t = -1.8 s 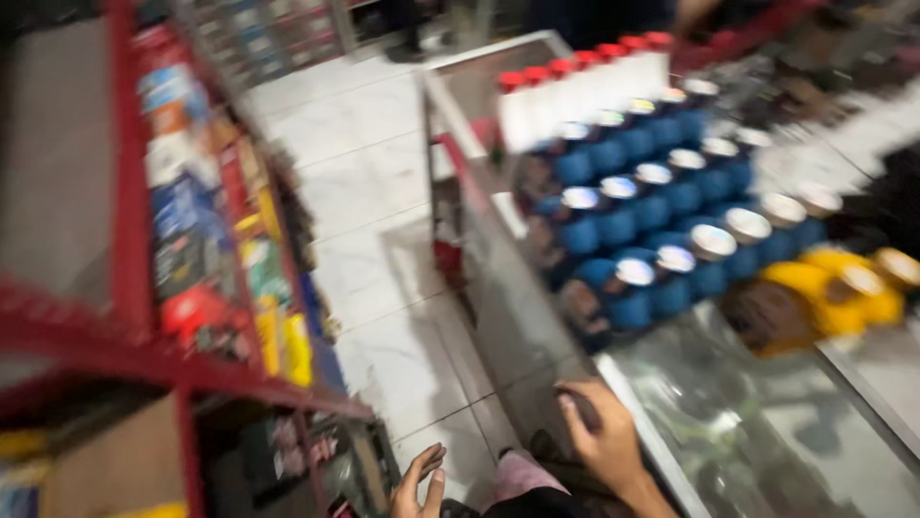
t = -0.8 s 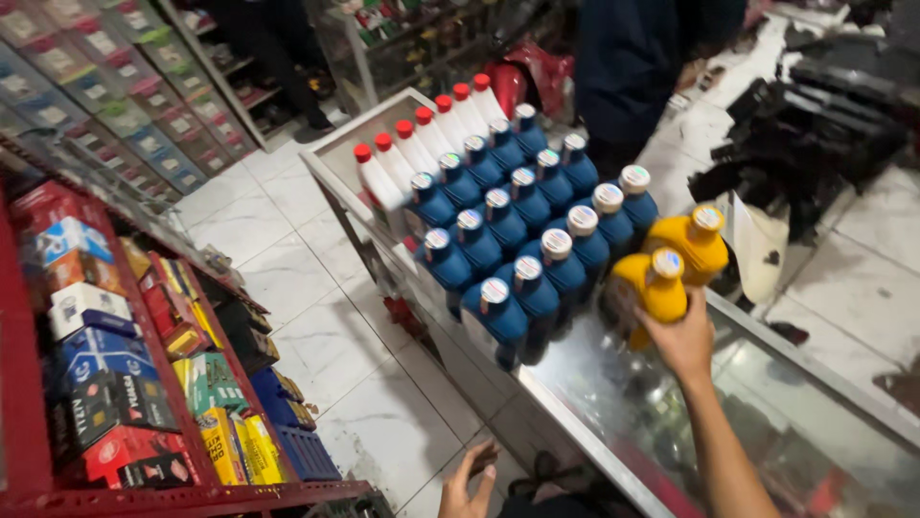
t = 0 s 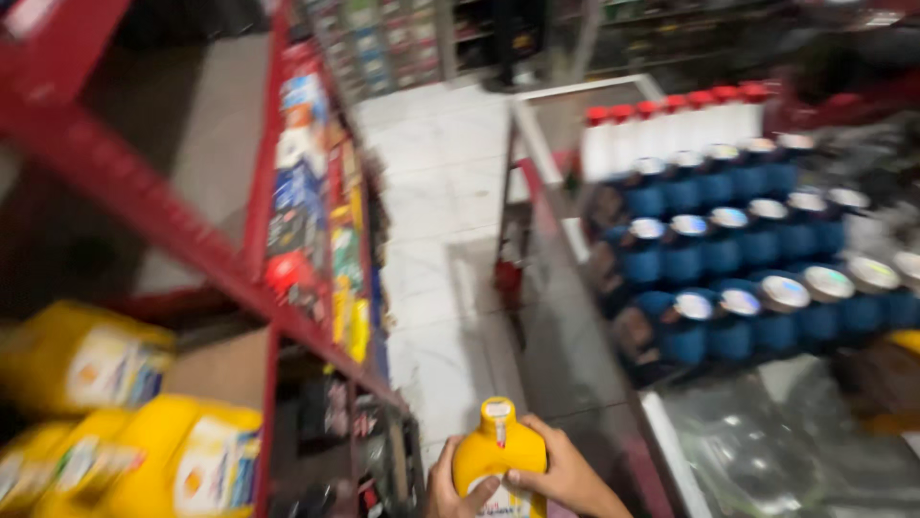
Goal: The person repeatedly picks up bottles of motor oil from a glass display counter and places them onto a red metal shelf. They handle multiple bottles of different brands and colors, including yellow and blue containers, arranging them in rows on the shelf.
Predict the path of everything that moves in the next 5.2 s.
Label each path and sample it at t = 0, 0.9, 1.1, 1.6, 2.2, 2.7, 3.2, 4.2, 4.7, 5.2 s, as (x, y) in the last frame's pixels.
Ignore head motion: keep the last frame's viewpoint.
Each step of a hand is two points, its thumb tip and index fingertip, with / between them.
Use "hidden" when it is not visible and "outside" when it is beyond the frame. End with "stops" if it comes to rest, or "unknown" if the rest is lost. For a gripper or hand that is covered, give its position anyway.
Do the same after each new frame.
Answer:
yellow Shell oil bottle: (499, 463) (200, 334) (184, 316) (120, 327) (124, 330) (130, 330) outside stops
yellow Shell oil bottle: (891, 381) (891, 381) (891, 381) (891, 381) (891, 381) (891, 381) (891, 381) (891, 381) (770, 360) (598, 438)
left hand: (494, 478)/(482, 439) (247, 354)/(220, 302) (187, 331)/(164, 280) (98, 295)/(23, 283) (85, 294)/(16, 287) (119, 307)/(46, 300) (382, 461)/(353, 446) (505, 447)/(513, 414) (496, 463)/(506, 433) (482, 479)/(489, 440)
right hand: (512, 480)/(509, 434) (248, 328)/(217, 285) (218, 319)/(183, 271) (178, 341)/(154, 277) (174, 373)/(160, 278) (178, 362)/(164, 280) (309, 360)/(295, 334) (617, 400)/(641, 386) (765, 366)/(819, 372) (629, 438)/(637, 407)

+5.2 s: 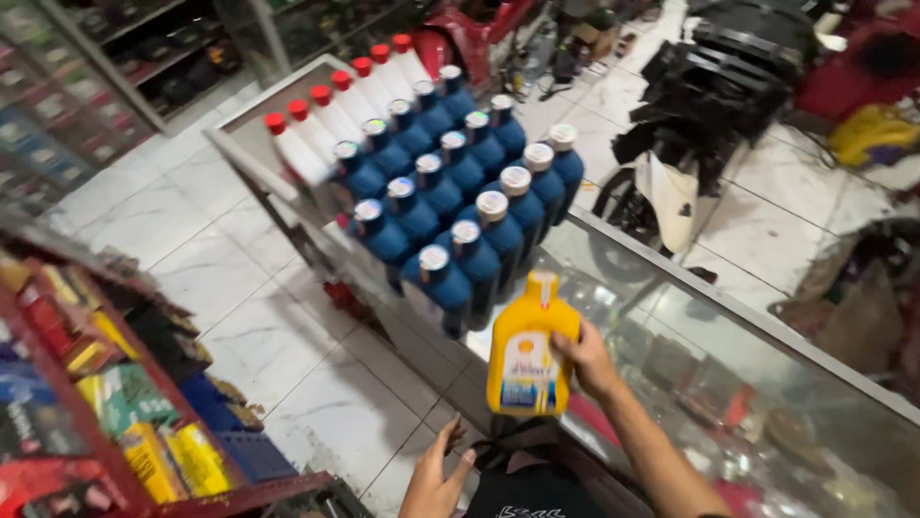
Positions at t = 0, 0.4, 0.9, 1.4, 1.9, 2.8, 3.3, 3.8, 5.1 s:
yellow Shell oil bottle: (533, 350) (463, 441) (247, 512) outside outside outside outside outside outside
left hand: (470, 447)/(457, 413) (458, 473)/(428, 443) outside outside outside (110, 466)/(49, 493) (32, 479)/outside outside outside
right hand: (554, 333)/(545, 307) (484, 406)/(457, 385) (303, 483)/(248, 452) outside outside outside outside outside outside

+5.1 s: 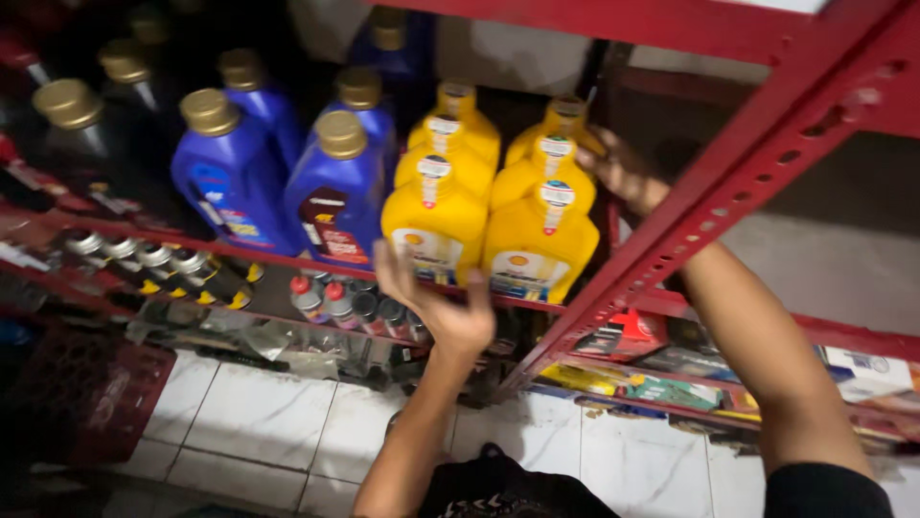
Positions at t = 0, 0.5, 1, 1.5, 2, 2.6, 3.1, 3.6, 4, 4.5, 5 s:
left hand: (476, 265)/(400, 245) (402, 254)/(333, 229) (369, 360)/(364, 342) (465, 424)/(471, 421) outside outside outside outside outside outside outside/(762, 482)
right hand: (572, 164)/(557, 146) (568, 170)/(564, 157) (738, 326)/(749, 310) outside outside outside outside outside outside outside outside

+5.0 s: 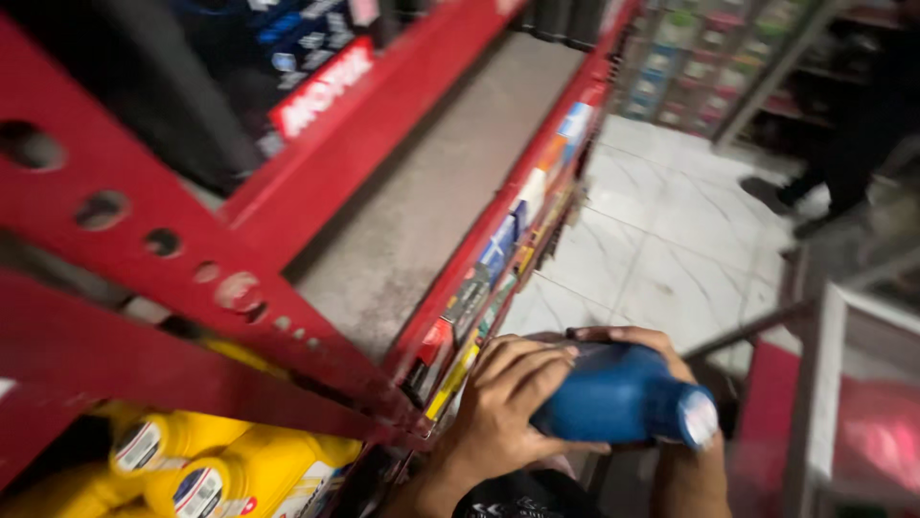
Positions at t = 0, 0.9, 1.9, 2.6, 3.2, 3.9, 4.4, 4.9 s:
blue Shell oil bottle: (615, 396) (342, 121) hidden hidden hidden hidden hidden hidden
left hand: (599, 444)/(574, 360) (420, 164)/(360, 152) (393, 159)/(375, 155) (431, 141)/(396, 124) (491, 164)/(483, 142) (719, 295)/(734, 289) (839, 425)/(862, 431) outside
right hand: (625, 410)/(615, 337) (346, 107)/(324, 70) (211, 119)/(189, 94) (389, 129)/(348, 94) (566, 226)/(552, 201) (720, 342)/(729, 321) outside outside

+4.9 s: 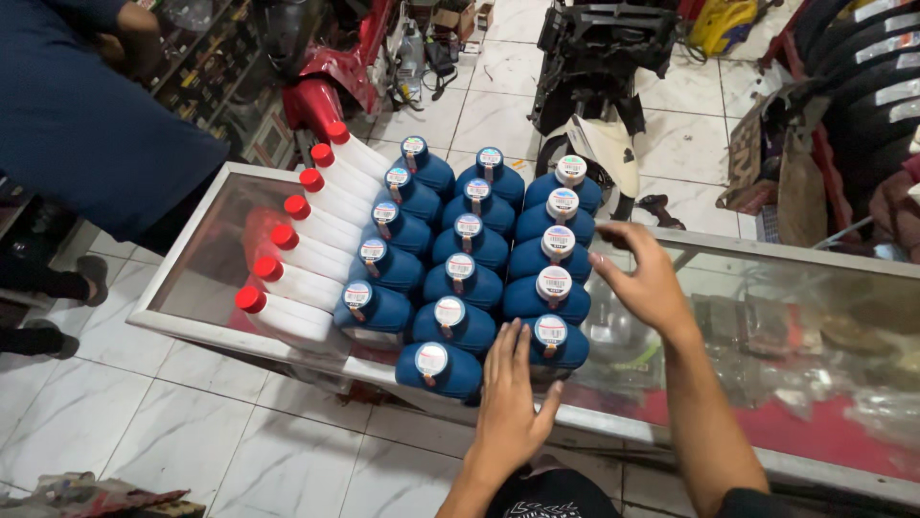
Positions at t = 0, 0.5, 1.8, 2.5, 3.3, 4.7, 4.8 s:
blue Shell oil bottle: (548, 345) (607, 358) hidden hidden hidden hidden hidden
blue oil bottle with wide white cap: (562, 189) (553, 188) (624, 385) outside outside hidden hidden
left hand: (556, 385)/(520, 327) (588, 390)/(582, 338) (532, 493)/(514, 424) outside outside outside outside
right hand: (589, 264)/(597, 232) (571, 196)/(577, 166) (667, 314)/(651, 273) outside outside unknown

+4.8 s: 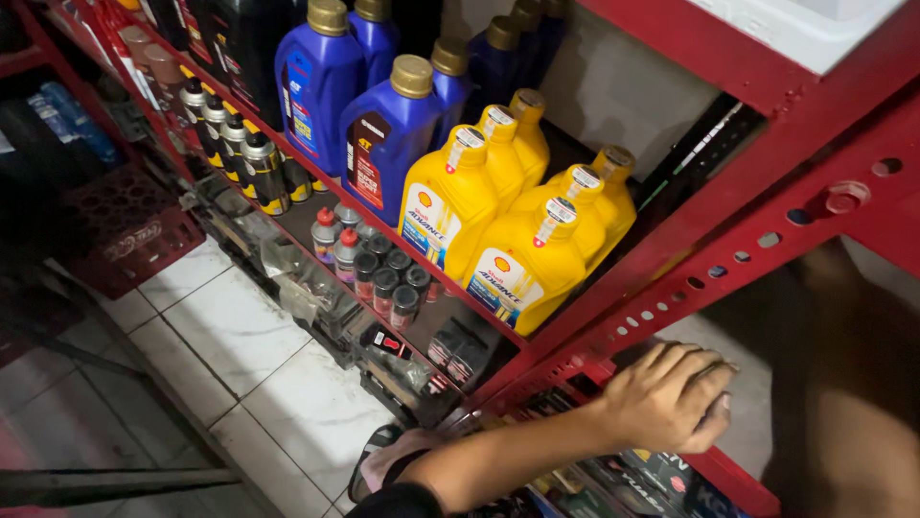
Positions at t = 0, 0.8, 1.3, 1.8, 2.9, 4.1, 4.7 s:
left hand: (722, 399)/(727, 368) (728, 393)/(729, 355) (776, 489)/(783, 442) outside outside outside outside
right hand: (738, 233)/(759, 201) (771, 265)/(792, 232) outside outside outside outside outside

